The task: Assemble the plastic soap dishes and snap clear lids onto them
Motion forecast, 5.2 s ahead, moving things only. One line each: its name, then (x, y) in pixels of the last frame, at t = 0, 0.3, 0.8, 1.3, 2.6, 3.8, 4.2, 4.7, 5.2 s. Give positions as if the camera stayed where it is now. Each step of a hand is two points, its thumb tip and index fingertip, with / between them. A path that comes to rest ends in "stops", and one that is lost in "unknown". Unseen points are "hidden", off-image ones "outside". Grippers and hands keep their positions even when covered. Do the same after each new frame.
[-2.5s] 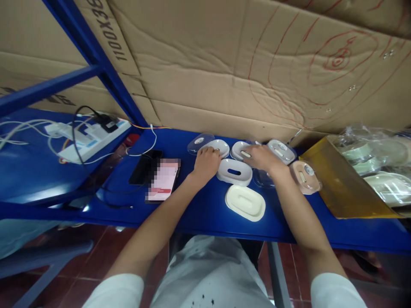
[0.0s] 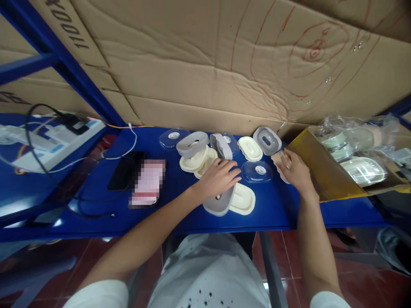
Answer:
gray slotted soap dish insert: (218, 201) (219, 203) (219, 209) (221, 208) (203, 171) (221, 215) (216, 191) (225, 195) (222, 198)
pink slotted soap dish insert: (282, 165) (273, 165) (252, 166) (252, 172) (262, 156) stops
cream soap dish base: (242, 199) (242, 199) (238, 214) (240, 215) (240, 215) (267, 192) (238, 199) (226, 209) (222, 212)
cream soap dish base: hidden hidden hidden hidden (249, 171) (270, 172) stops
clear lid with sticker: hidden hidden hidden (274, 163) (291, 172) stops
left hand: (239, 177)/(238, 173) (240, 180)/(239, 176) (243, 182)/(252, 168) (241, 178)/(245, 168) (207, 199)/(214, 187) (206, 231)/(211, 224) (203, 208)/(204, 203) (213, 207)/(215, 201) (211, 211)/(212, 206)
right hand: (277, 162)/(283, 151) (271, 158)/(271, 149) (255, 159)/(252, 149) (254, 172)/(258, 166) (255, 185)/(251, 173) (256, 212)/(254, 198) (241, 221)/(235, 206) (237, 213)/(231, 202) (234, 217)/(225, 208)

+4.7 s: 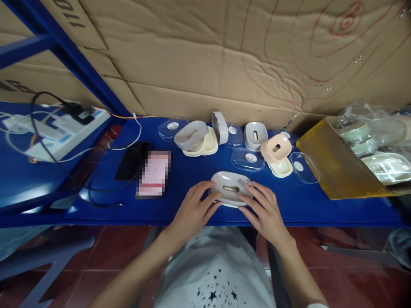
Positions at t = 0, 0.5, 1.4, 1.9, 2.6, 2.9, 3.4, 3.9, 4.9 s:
gray slotted soap dish insert: (231, 188) (229, 191) (223, 195) (222, 197) (201, 167) stops
pink slotted soap dish insert: (276, 147) (276, 147) (276, 147) (276, 147) (276, 147) (276, 147) (246, 183) (221, 199) (222, 200)
cream soap dish base: (232, 203) (228, 206) (223, 210) hidden hidden hidden hidden hidden hidden
cream soap dish base: (281, 166) (281, 166) (281, 166) (281, 166) (277, 169) (234, 193) (224, 200) (223, 214) hidden
clear lid with sticker: (249, 159) (249, 159) (249, 174) (223, 194) (202, 164) stops
clear lid with sticker: (304, 168) (304, 168) (304, 168) (304, 168) (304, 168) (304, 168) (304, 168) (304, 168) (263, 174)
left hand: (219, 201)/(221, 195) (217, 204)/(218, 200) (211, 210)/(214, 207) (215, 212)/(215, 188) (210, 194)/(215, 177) (229, 212)/(238, 202) (220, 211)/(221, 192) (214, 214)/(220, 198) (214, 214)/(219, 198)
right hand: (243, 207)/(238, 197) (240, 211)/(231, 202) (249, 187)/(251, 169) (231, 214)/(227, 191) (271, 188)/(269, 180) (258, 207)/(248, 203) (251, 197)/(240, 190) (253, 197)/(248, 183) (267, 189)/(269, 176)

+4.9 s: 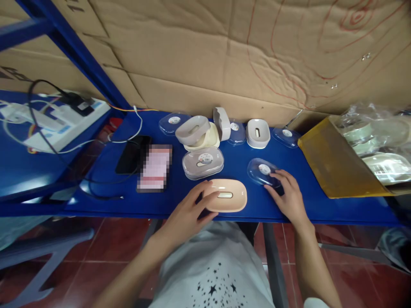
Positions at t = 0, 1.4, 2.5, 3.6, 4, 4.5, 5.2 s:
gray slotted soap dish insert: (258, 133) (278, 155) (291, 156) (230, 195) (231, 198) (238, 196) (227, 195)
pink slotted soap dish insert: (225, 195) (234, 179) (223, 152) stops
cream soap dish base: (258, 146) (267, 162) (251, 196) (230, 211) (231, 213) hidden hidden
clear lid with sticker: (265, 172) (233, 175) (222, 149) stops
clear lid with sticker: (286, 135) (286, 135) (286, 135) (286, 135) (288, 135) (240, 192) (228, 191)
left hand: (215, 209)/(220, 193) (229, 192)/(230, 178) (240, 218)/(246, 193) (216, 213)/(220, 197) (215, 210)/(221, 197) (223, 210)/(226, 186) (218, 209)/(221, 185)
right hand: (268, 187)/(271, 174) (274, 170)/(274, 162) (264, 213)/(248, 204) (233, 219)/(220, 207) (275, 149)/(280, 137) (253, 209)/(248, 188) (233, 212)/(225, 192)

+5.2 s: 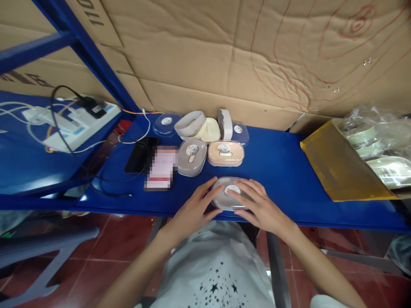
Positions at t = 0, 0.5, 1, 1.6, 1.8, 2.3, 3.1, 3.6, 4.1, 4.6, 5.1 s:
gray slotted soap dish insert: (192, 158) (192, 158) (199, 162) (277, 162) (278, 156) stops
gray slotted soap dish insert: (225, 124) (225, 124) (225, 124) (225, 124) (225, 124) (225, 124) (222, 160) (224, 187) (215, 195) (220, 199) (220, 194)
gray slotted soap dish insert: (230, 194) (250, 183) (302, 156) stops
pink slotted soap dish insert: (226, 154) (226, 154) (234, 155) (274, 143) (272, 133) stops
cream soap dish base: (209, 130) (209, 130) (209, 130) (209, 130) (209, 130) (209, 131) (218, 182) (220, 202) (216, 212) (221, 216) hidden
clear lid with sticker: (192, 154) (192, 154) (199, 158) (279, 159) (280, 152) stops
clear lid with sticker: (225, 151) (225, 151) (233, 152) (274, 139) (273, 130) stops
clear lid with sticker: (231, 191) (251, 180) (303, 152) stops
clear lid with sticker: (240, 133) (240, 133) (240, 133) (240, 133) (239, 134) (248, 142) (248, 142) (248, 142) (243, 148) (235, 171) (220, 191)
left hand: (221, 209)/(224, 185) (213, 201)/(216, 181) (209, 178)/(207, 166) (227, 195)/(235, 177) (224, 197)/(230, 181) (214, 187)/(217, 176) (220, 207)/(227, 193) (217, 202)/(220, 182) (205, 208)/(211, 188) (211, 214)/(215, 189) (218, 208)/(215, 179)
right hand: (236, 212)/(227, 192) (258, 197)/(253, 179) (239, 173)/(236, 157) (254, 162)/(250, 154) (245, 148)/(243, 137) (205, 152)/(204, 142) (235, 170)/(228, 159) (230, 211)/(222, 198) (235, 172)/(236, 159) (241, 185)/(241, 167) (229, 209)/(222, 189)

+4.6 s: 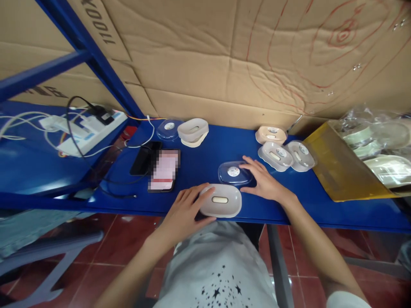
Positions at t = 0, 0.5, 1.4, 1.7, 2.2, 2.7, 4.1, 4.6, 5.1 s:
gray slotted soap dish insert: (193, 129) (193, 129) (189, 130) (197, 145) (232, 168) (242, 170) (222, 184) (219, 192) (217, 190)
gray slotted soap dish insert: (220, 200) (220, 196) (245, 146) stops
cream soap dish base: (194, 142) (194, 142) (194, 142) (184, 145) (199, 153) (223, 195) (222, 202) (221, 208) (220, 205)
clear lid with sticker: (234, 173) (220, 192) (245, 143) stops
left hand: (212, 215)/(215, 190) (219, 209)/(215, 181) (209, 201)/(209, 181) (203, 199)/(204, 181) (214, 175)/(214, 166) (223, 208)/(227, 192) (214, 200)/(217, 179) (211, 210)/(216, 192) (211, 206)/(214, 192)
right hand: (241, 186)/(240, 168) (229, 210)/(222, 190) (198, 153)/(194, 134) (207, 162)/(202, 157) (243, 189)/(240, 177) (249, 189)/(246, 180) (234, 202)/(227, 193) (232, 211)/(222, 204) (172, 141)/(166, 132)

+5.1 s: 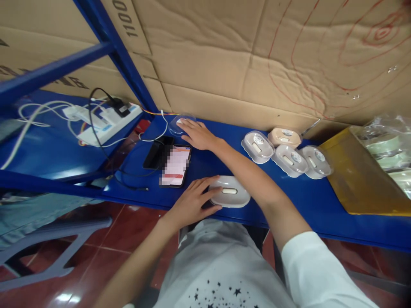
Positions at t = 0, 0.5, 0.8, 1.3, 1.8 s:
gray slotted soap dish insert: (229, 191) (230, 196) (226, 193) (226, 195) (228, 199)
clear lid with sticker: (182, 124) (213, 134) (216, 137) (227, 192) (230, 196)
left hand: (220, 206)/(224, 191) (219, 209)/(224, 195) (216, 206)/(219, 191) (217, 208)/(218, 182) (220, 213)/(221, 184)
right hand: (185, 137)/(180, 127) (208, 146)/(218, 135) (212, 147)/(215, 135) (235, 213)/(226, 194) (234, 216)/(225, 200)

